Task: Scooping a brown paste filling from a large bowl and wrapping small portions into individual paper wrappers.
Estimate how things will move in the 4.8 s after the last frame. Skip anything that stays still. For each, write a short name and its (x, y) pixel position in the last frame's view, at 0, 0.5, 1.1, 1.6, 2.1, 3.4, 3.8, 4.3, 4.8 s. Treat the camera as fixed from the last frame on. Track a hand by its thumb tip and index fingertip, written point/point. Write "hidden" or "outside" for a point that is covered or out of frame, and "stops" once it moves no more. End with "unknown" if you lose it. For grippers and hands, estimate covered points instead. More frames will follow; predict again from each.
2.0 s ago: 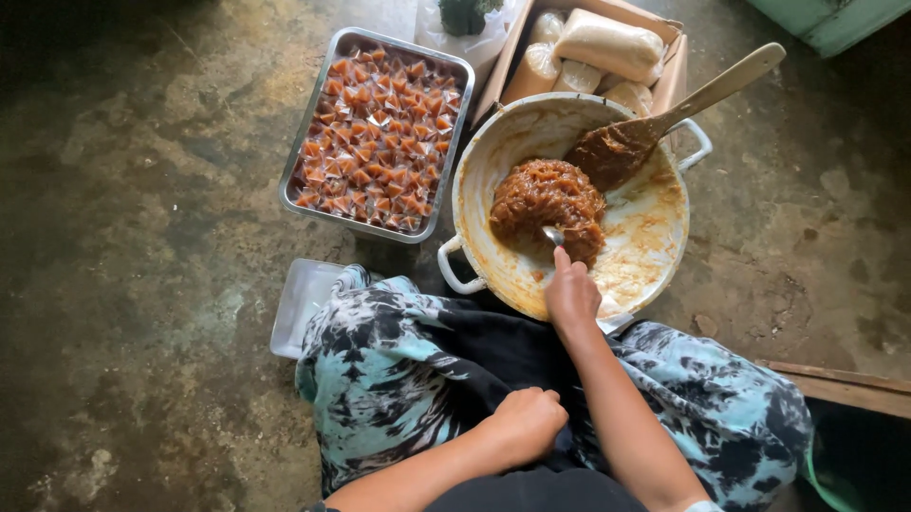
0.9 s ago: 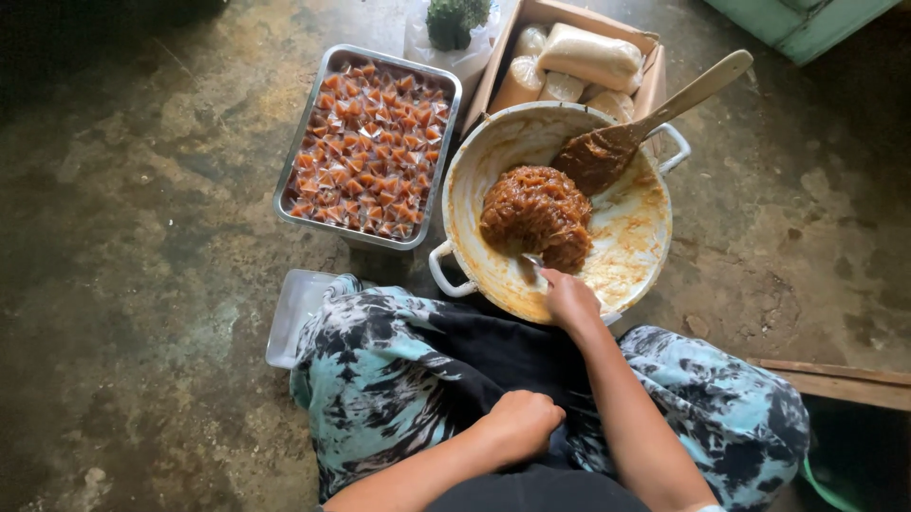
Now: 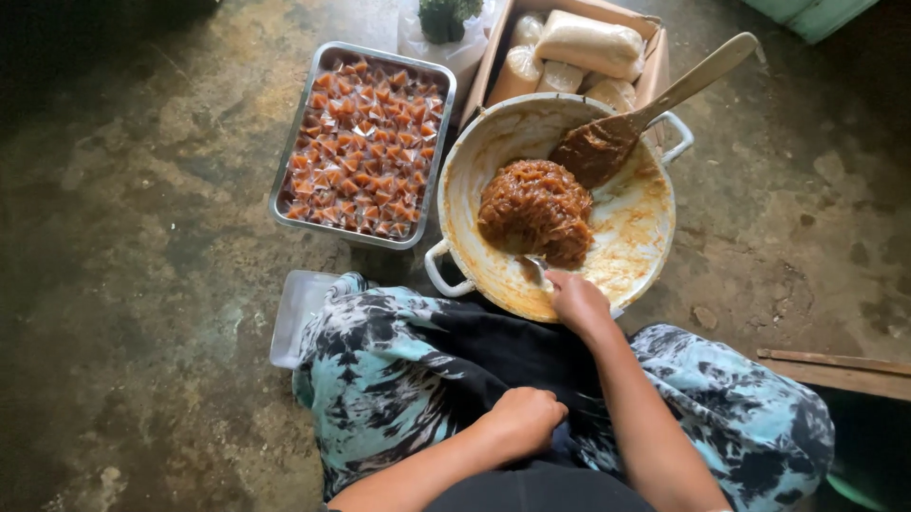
small metal spoon: (539, 266) (539, 268) (546, 262) (523, 265) (514, 259) (587, 270) (594, 311) (567, 321) (566, 319)
small clear wrapper for a paste portion: hidden hidden hidden hidden hidden (570, 384) (540, 317) (538, 309) (533, 305)
left hand: (544, 432)/(551, 424) (539, 430)/(548, 424) (538, 424)/(545, 424) (540, 427)/(550, 423) (540, 422)/(560, 414) (541, 381)/(572, 375) (540, 333)/(549, 298) (539, 330)/(534, 279) (533, 325)/(524, 273)
right hand: (558, 289)/(543, 274) (562, 290)/(544, 276) (570, 286)/(550, 270) (546, 284)/(529, 273) (542, 292)/(519, 271) (599, 289)/(589, 273) (604, 344)/(586, 337) (583, 350)/(574, 339) (580, 350)/(573, 341)

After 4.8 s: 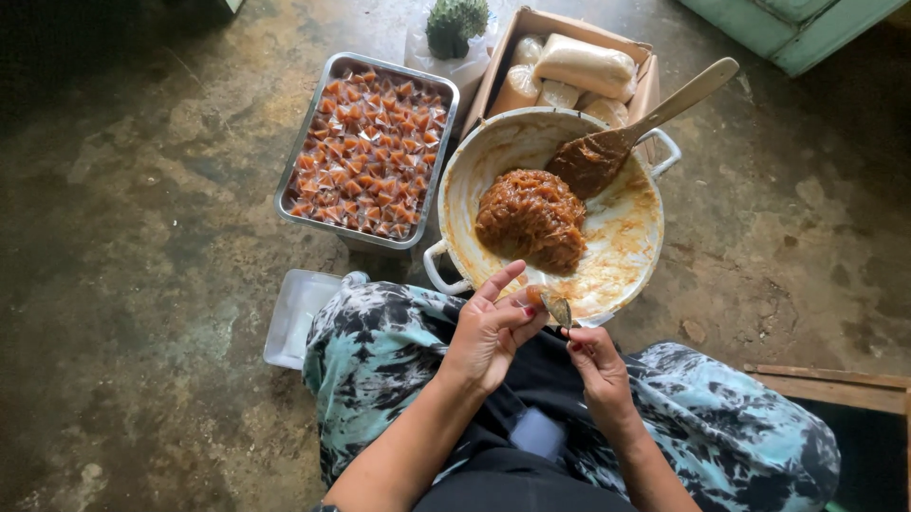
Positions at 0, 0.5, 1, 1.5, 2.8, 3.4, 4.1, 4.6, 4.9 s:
small metal spoon: (562, 316) (590, 303) (575, 316) (589, 277) (602, 295) stops
small clear wrapper for a paste portion: (531, 297) (533, 295) (528, 297) (526, 297) (537, 311) (549, 308) (570, 307) (584, 310) (583, 318)
left hand: (530, 315)/(523, 267) (528, 307)/(517, 263) (525, 307)/(514, 264) (519, 311)/(505, 263) (519, 298)/(524, 294) (528, 312)/(536, 295) (560, 309)/(558, 293) (574, 308)/(568, 292) (576, 315)/(577, 300)
right hand: (574, 347)/(568, 338) (605, 337)/(598, 327) (595, 340)/(589, 329) (609, 306)/(609, 305) (548, 322)/(549, 306) (571, 321)/(558, 292) (569, 329)/(579, 318) (594, 322)/(600, 318) (594, 322)/(600, 291)

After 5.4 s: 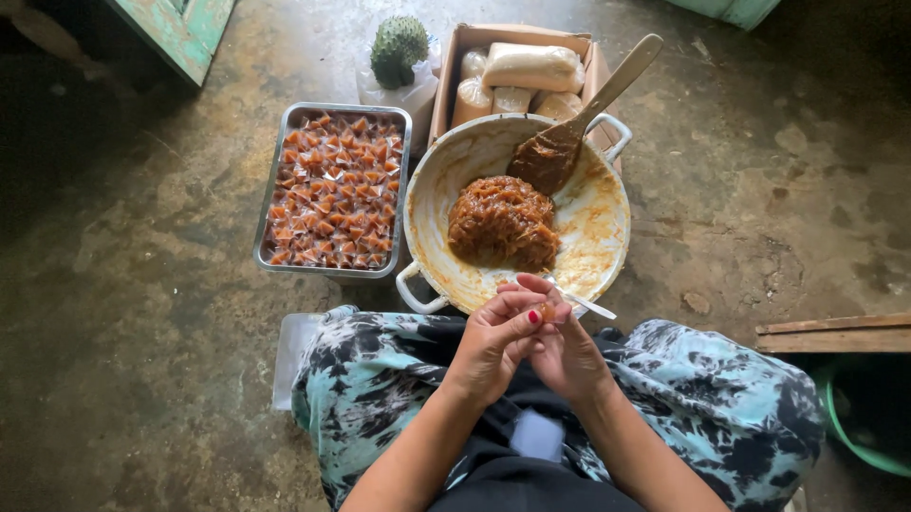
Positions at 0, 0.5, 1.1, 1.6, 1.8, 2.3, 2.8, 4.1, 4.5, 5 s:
small clear wrapper for a paste portion: (547, 313) (548, 317) (538, 321) (537, 316) (531, 309) (529, 298) (532, 304) (540, 315) stops
left hand: (537, 313)/(542, 299) (545, 318)/(543, 303) (528, 305)/(536, 301) (526, 301)/(527, 303) (518, 294)/(523, 292) (515, 291)/(519, 282) (521, 297)/(525, 286) (526, 311)/(534, 303) (521, 306)/(522, 289) (532, 317)/(530, 301)
right hand: (568, 304)/(524, 278) (554, 306)/(537, 269) (551, 301)/(546, 310) (548, 295)/(544, 303) (544, 305)/(541, 281) (533, 303)/(529, 282) (546, 305)/(543, 289) (566, 314)/(546, 295) (559, 302)/(550, 301) (550, 314)/(544, 309)

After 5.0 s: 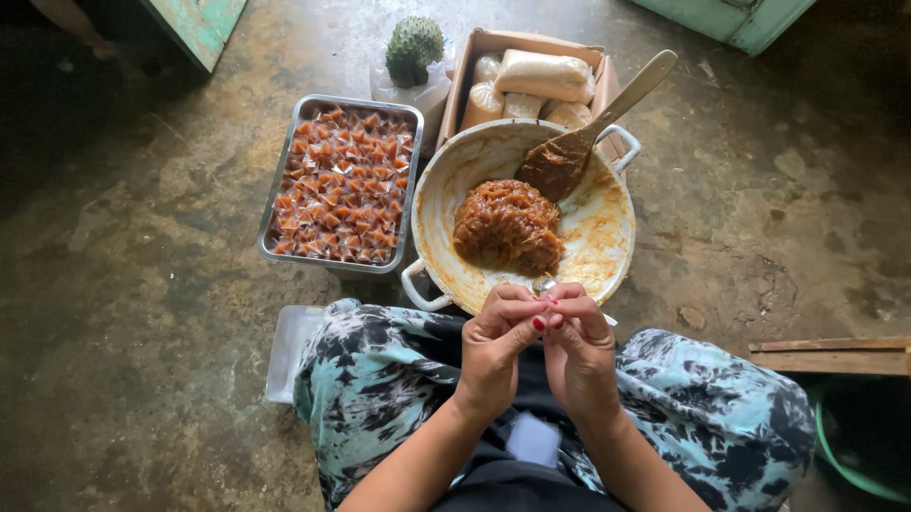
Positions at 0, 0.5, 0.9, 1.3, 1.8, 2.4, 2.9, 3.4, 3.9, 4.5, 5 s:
left hand: (542, 317)/(542, 301) (535, 303)/(540, 287) (526, 306)/(525, 302) (541, 330)/(542, 316) (544, 326)/(543, 315) (526, 300)/(530, 283) (526, 301)/(522, 274) (543, 315)/(542, 304) (546, 323)/(545, 314) (521, 309)/(522, 298) (545, 329)/(544, 318)
right hand: (560, 315)/(554, 310) (574, 303)/(546, 280) (559, 310)/(556, 310) (557, 327)/(555, 321) (553, 327)/(552, 321) (544, 304)/(542, 282) (552, 304)/(545, 287) (559, 313)/(554, 306) (558, 321)/(555, 319) (562, 313)/(549, 310) (558, 330)/(556, 324)

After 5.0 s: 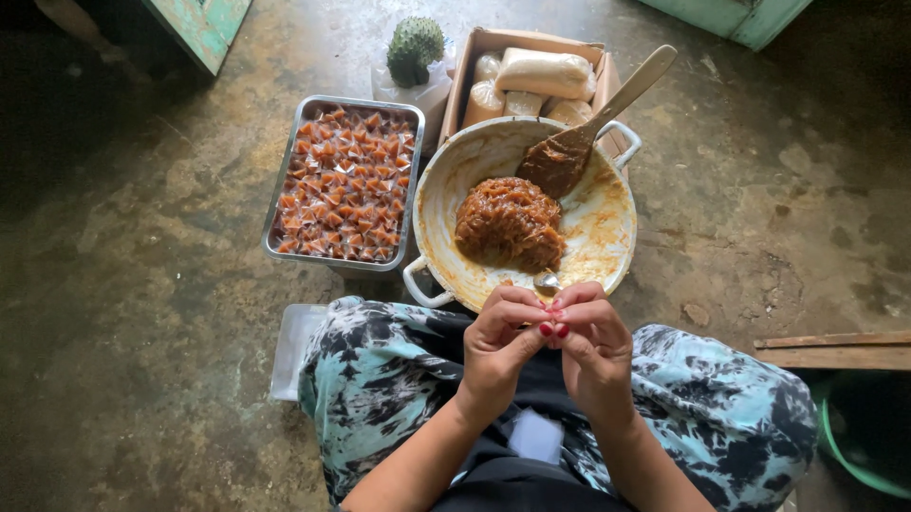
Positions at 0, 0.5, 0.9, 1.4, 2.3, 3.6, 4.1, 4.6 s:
small metal spoon: (552, 286) (552, 286) (552, 286) (552, 286) (542, 262) (530, 250) stops
small clear wrapper for a paste portion: (552, 319) (411, 257) (307, 226) hidden hidden hidden hidden hidden
left hand: (547, 324)/(547, 314) (388, 261)/(399, 244) (282, 203)/(298, 204) (554, 423)/(563, 395) (545, 426)/(545, 424) unknown
right hand: (560, 325)/(559, 319) (603, 325)/(600, 308) (621, 335)/(621, 320) (642, 309)/(645, 296) (578, 287)/(552, 268) (545, 276)/(542, 259) (537, 272)/(535, 261) (542, 281)/(534, 266)

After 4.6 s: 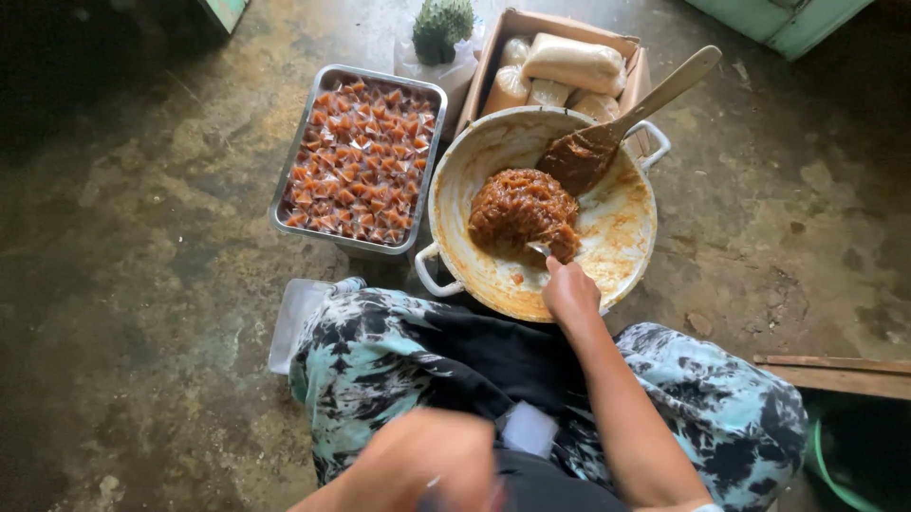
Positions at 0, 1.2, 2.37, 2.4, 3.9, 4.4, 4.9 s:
small metal spoon: (544, 250) (535, 265) (544, 259) (544, 259) (521, 267) (522, 265) (518, 275)
left hand: (522, 468)/(515, 472) (529, 416)/(540, 414) stops
right hand: (556, 278)/(549, 261) (562, 290)/(543, 269) (570, 282)/(552, 262) (568, 282)/(551, 263) (553, 289)/(530, 274) (554, 287)/(533, 272) (547, 295)/(527, 278)

